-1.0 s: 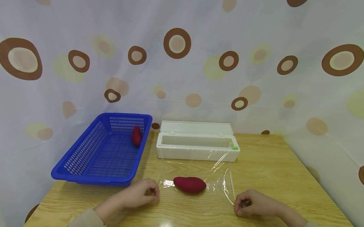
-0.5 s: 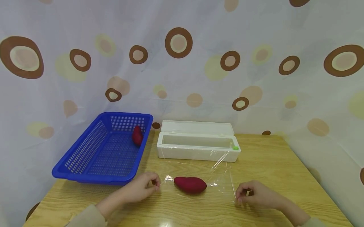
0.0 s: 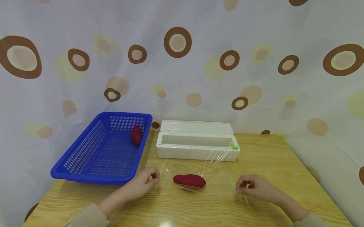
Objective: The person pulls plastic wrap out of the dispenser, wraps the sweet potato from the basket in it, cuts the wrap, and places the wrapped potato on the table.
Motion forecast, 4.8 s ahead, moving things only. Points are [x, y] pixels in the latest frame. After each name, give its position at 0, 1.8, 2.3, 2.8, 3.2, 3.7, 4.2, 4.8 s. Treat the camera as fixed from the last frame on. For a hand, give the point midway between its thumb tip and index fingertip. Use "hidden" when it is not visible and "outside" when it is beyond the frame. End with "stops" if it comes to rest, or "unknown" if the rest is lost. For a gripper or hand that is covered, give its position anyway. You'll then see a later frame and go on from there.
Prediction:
right hand: [241, 187] [233, 180] [235, 178] [237, 173] [237, 173] [235, 170] [218, 173] [205, 175]

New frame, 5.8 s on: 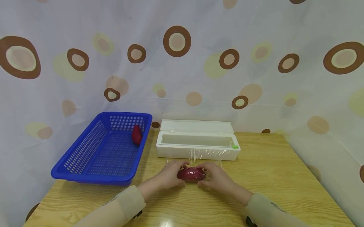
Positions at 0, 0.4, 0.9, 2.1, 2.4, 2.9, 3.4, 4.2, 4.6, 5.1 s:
purple-red sweet potato: [191, 175] [191, 172] [191, 170] [190, 164] stops
left hand: [194, 171] [194, 170] [193, 166] [192, 159] stops
right hand: [203, 174] [202, 171] [203, 167] [203, 163] [203, 163] [202, 161] [202, 160] [204, 159] [214, 155] [233, 144]

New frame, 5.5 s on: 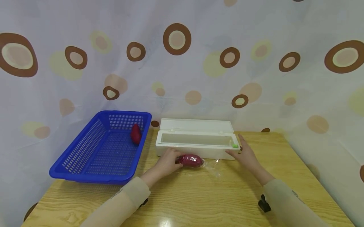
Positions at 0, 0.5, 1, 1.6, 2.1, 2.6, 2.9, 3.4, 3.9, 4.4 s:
clear plastic wrap sheet: [199, 160] [198, 159] [199, 158] [201, 158] [202, 160] [204, 161] [210, 161] stops
left hand: [191, 157] [191, 157] [190, 158] [190, 158] [191, 158] [197, 154] [202, 148] [214, 140] [229, 139] [234, 142]

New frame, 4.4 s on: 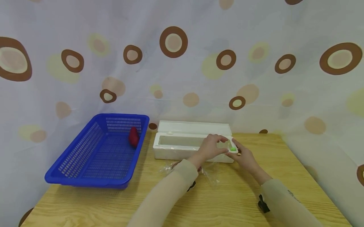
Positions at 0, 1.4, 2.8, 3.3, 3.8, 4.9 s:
green slide cutter: [233, 149] [233, 149] [226, 148] [220, 148] hidden [198, 147]
left hand: [232, 143] [237, 147] [229, 147] [224, 147] unknown

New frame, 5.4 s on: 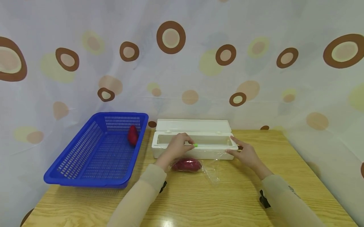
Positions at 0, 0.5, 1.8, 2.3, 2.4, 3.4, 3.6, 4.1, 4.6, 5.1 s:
green slide cutter: [195, 145] [184, 145] [176, 145] stops
left hand: [201, 144] [191, 144] [183, 142] [185, 140] [185, 141] [184, 143] stops

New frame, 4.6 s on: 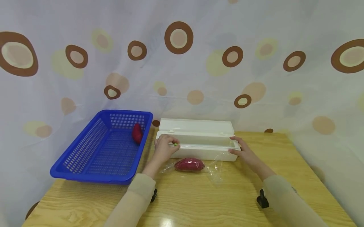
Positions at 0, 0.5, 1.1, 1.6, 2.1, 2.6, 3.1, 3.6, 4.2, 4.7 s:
green slide cutter: [175, 145] [177, 145] [171, 145] [165, 144] [165, 144] [162, 144] [161, 143] hidden hidden hidden
left hand: [187, 143] [187, 143] [182, 142] [176, 142] [172, 140] [170, 142] [172, 141] [175, 145] [175, 145] [174, 149]

